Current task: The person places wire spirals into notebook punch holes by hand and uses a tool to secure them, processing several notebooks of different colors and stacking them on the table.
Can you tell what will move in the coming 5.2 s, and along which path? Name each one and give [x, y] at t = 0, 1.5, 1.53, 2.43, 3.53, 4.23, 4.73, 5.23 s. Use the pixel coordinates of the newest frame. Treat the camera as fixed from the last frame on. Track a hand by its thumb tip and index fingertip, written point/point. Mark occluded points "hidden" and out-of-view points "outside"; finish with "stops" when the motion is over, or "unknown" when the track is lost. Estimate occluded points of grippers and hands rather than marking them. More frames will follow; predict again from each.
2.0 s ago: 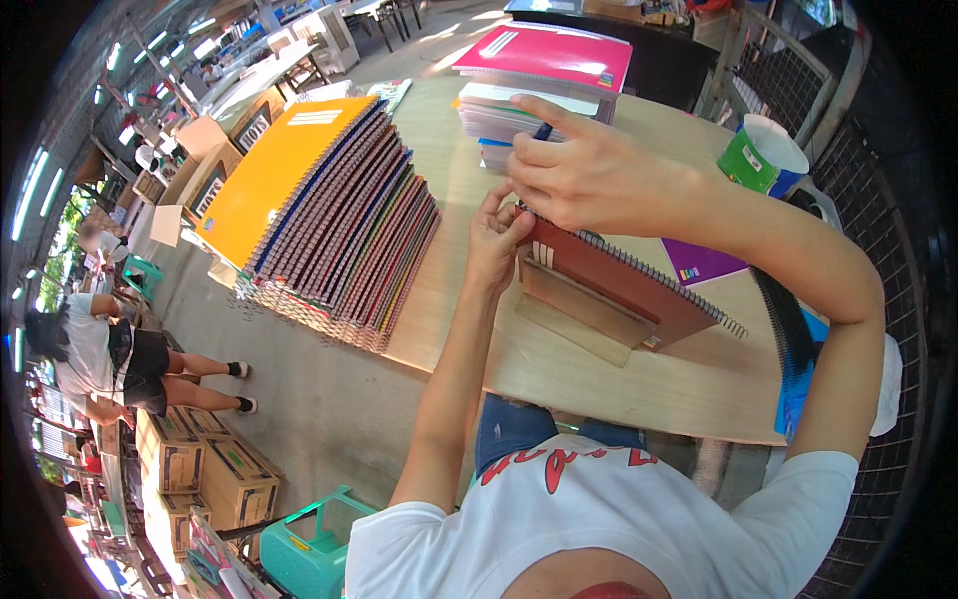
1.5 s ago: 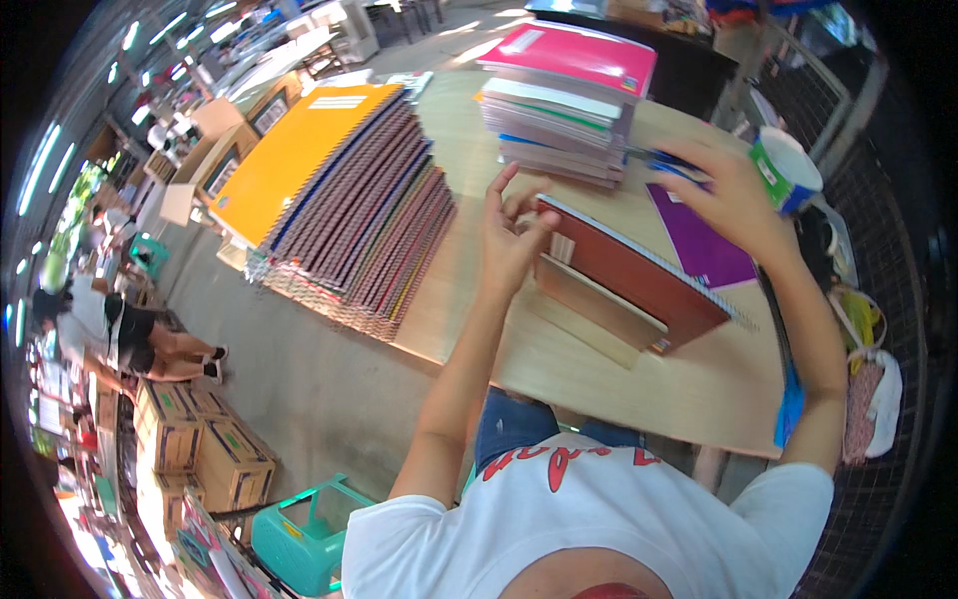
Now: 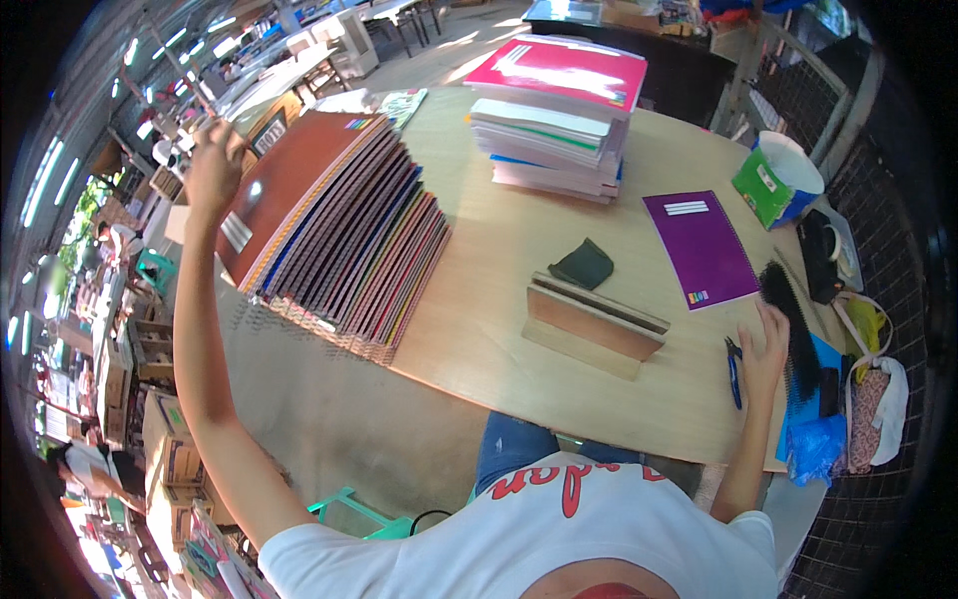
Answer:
left hand: [243, 138]/[229, 118] [449, 94]/[468, 110] [450, 98]/[468, 111] [477, 150]/[510, 166] [490, 255]/[459, 221] [330, 248]/[297, 212] [324, 248]/[312, 178] [321, 235]/[314, 129]
right hand: [745, 328]/[760, 301] [714, 252]/[738, 245] [717, 251]/[741, 244] [721, 250]/[744, 245] [729, 246]/[744, 241] [725, 246]/[737, 238] stops

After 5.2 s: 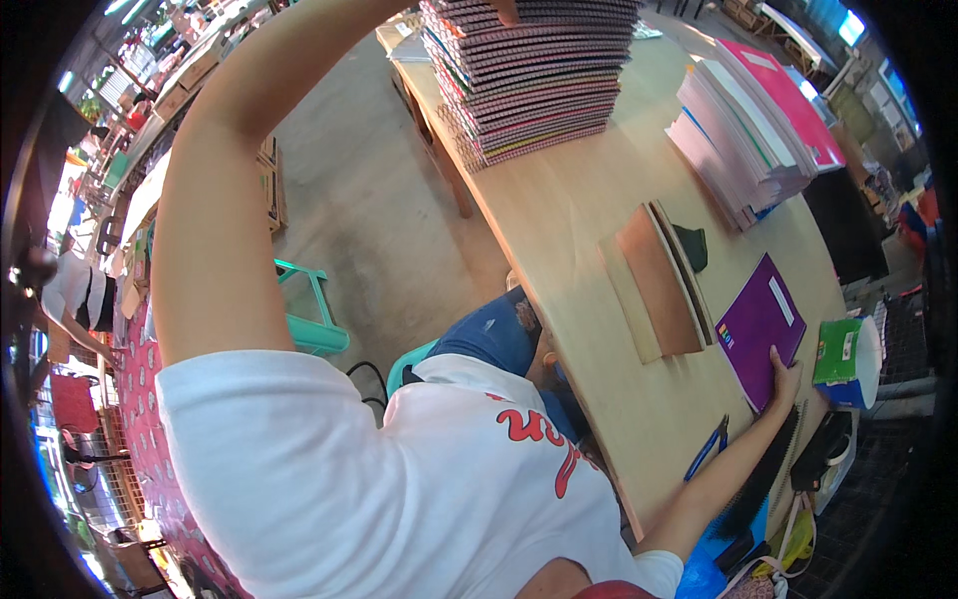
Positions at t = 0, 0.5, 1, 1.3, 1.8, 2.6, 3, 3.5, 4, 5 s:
bundle of spiral notebooks with blue top cover: [531, 15] [531, 15] [531, 15] hidden hidden hidden hidden outside [520, 10] [502, 6]
left hand: [505, 23]/outside [505, 20]/outside [506, 20]/outside [508, 17]/outside outside outside outside [493, 10]/outside outside outside
right hand: [772, 346]/[786, 360] [771, 346]/[789, 359] [771, 347]/[790, 361] [771, 347]/[789, 361] [773, 350]/[790, 365] [772, 351]/[789, 362] [772, 349]/[791, 360] [769, 347]/[789, 360] [826, 250]/[841, 230] outside/[611, 12]

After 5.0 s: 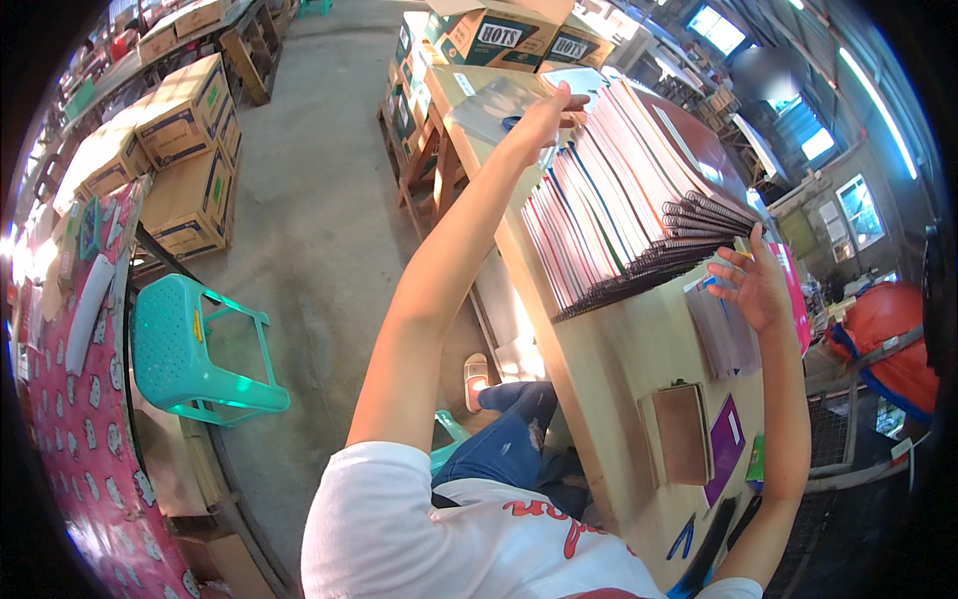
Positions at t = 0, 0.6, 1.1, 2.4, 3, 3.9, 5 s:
brown spiral notebook: [698, 150] [693, 143] [699, 147] [690, 132] [693, 136] [700, 144] [714, 162]
bundle of spiral notebooks with blue top cover: [659, 172] [659, 164] [666, 165] [661, 153] [663, 147] [671, 166] [686, 194]
left hand: [564, 81]/[586, 101] [555, 66]/[593, 107] [569, 86]/[584, 115] [575, 80]/[585, 104] [566, 83]/[589, 109] [651, 241]/[660, 219] [626, 216]/[648, 217]
right hand: [759, 223]/[738, 229] [756, 216]/[733, 229] [747, 211]/[732, 227] [686, 232]/[678, 219] [707, 219]/[692, 202] [695, 219]/[729, 177] [721, 270]/[760, 233]

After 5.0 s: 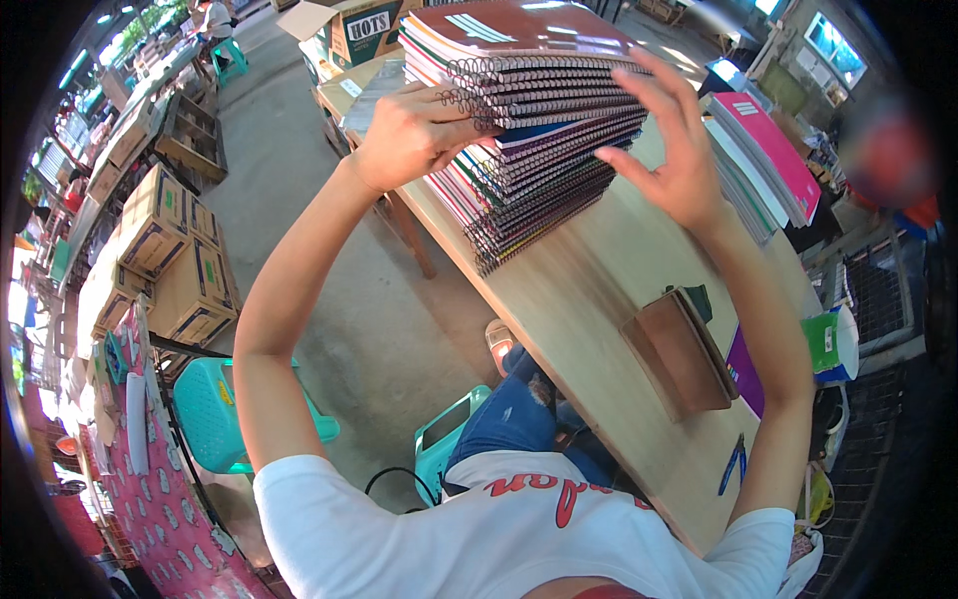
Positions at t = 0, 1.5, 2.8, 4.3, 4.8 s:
brown spiral notebook: [521, 30] [514, 16] [520, 13] [530, 26] [501, 16]
bundle of spiral notebooks with blue top cover: [524, 82] [489, 59] [503, 49] [515, 79] [484, 61]
left hand: [470, 142]/[490, 131] [484, 121]/[490, 114] [492, 115]/[480, 110] unknown
right hand: [609, 147]/[618, 74] [507, 133]/[521, 35] [516, 127]/[490, 144] [541, 129]/[524, 44] [539, 109]/[520, 26]

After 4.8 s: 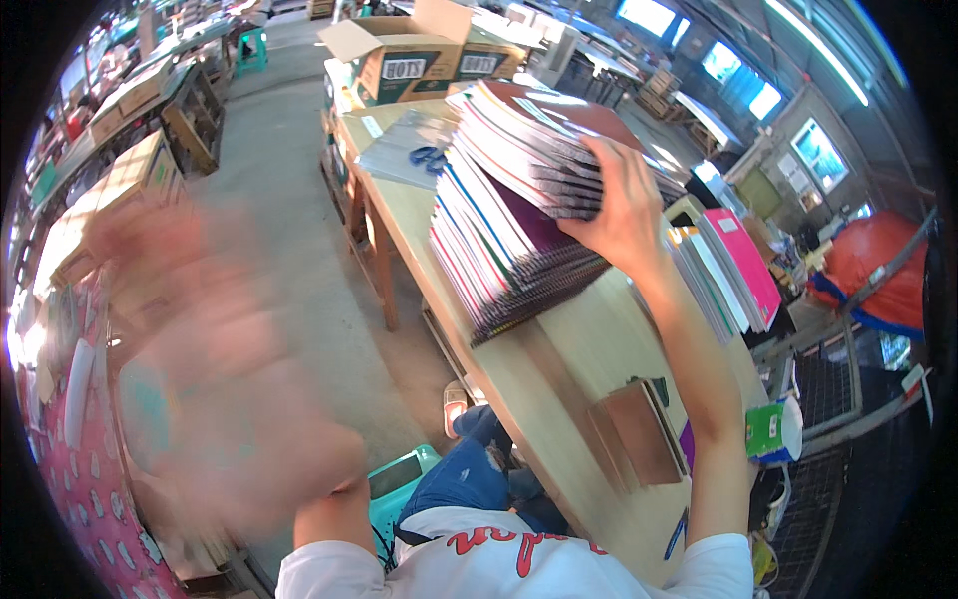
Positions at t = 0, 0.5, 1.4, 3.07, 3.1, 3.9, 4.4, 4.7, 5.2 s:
brown spiral notebook: [566, 120] [564, 107] [553, 102] [565, 85] [567, 85] [596, 102] [544, 75] [550, 82] [612, 109]
orange spiral notebook: hidden hidden hidden [528, 111] [530, 110] [581, 141] [590, 102] [583, 110] [561, 125]
bundle of spiral notebooks with blue top cover: [539, 157] [535, 144] [532, 151] [559, 175] [561, 175] [564, 184] [568, 161] [568, 162] [564, 191]
left hand: [158, 426]/[165, 282] [503, 146]/[529, 153] [526, 169]/[522, 157] [529, 160]/[517, 169] [528, 160]/[517, 168] [533, 164]/[525, 164] [544, 170]/[524, 166] [544, 174]/[525, 168] [544, 192]/[533, 170]
right hand: [569, 210]/[585, 139] [570, 199]/[592, 129] [593, 200]/[581, 141] [596, 128]/[598, 108] [595, 135]/[597, 113] [610, 155]/[600, 131] [639, 116]/[613, 103] [620, 139]/[609, 123] [589, 176]/[583, 156]

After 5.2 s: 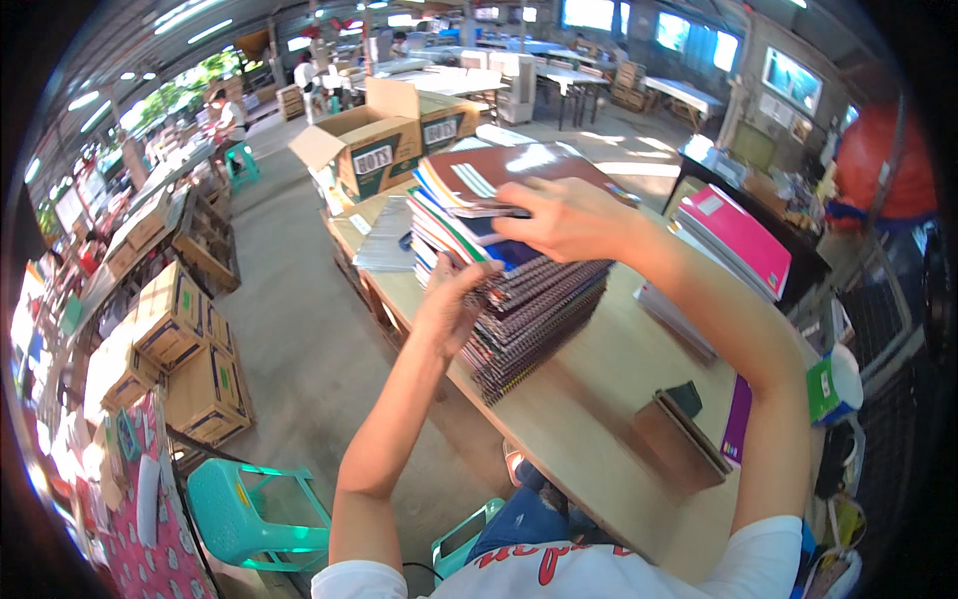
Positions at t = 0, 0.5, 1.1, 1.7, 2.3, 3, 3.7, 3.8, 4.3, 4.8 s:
brown spiral notebook: [516, 168] [547, 166] [611, 185] [841, 193] [744, 235] stops
orange spiral notebook: [472, 207] [474, 189] hidden hidden [755, 274] [755, 274] hidden hidden hidden hidden
bundle of spiral notebooks with blue top cover: [509, 255] [479, 245] [503, 239] [533, 217] [529, 216] [535, 217] [515, 217] [510, 226] [487, 232] [490, 204]
left hand: [488, 264]/[479, 244] [449, 260]/[455, 252] [433, 250]/[452, 245] [433, 259]/[450, 252] [438, 254]/[454, 246] [465, 243]/[480, 238] [436, 242]/[457, 245] [431, 245]/[461, 241] [422, 248]/[452, 237] [410, 223]/[453, 213]
right hand: [521, 236]/[508, 221] [499, 222]/[494, 212] [527, 208]/[479, 178] [784, 121]/[771, 79] [658, 312]/[662, 262] [765, 551]/[756, 534] [593, 336]/[565, 283] [558, 301]/[532, 250] [528, 297]/[490, 221] [531, 239]/[524, 166]

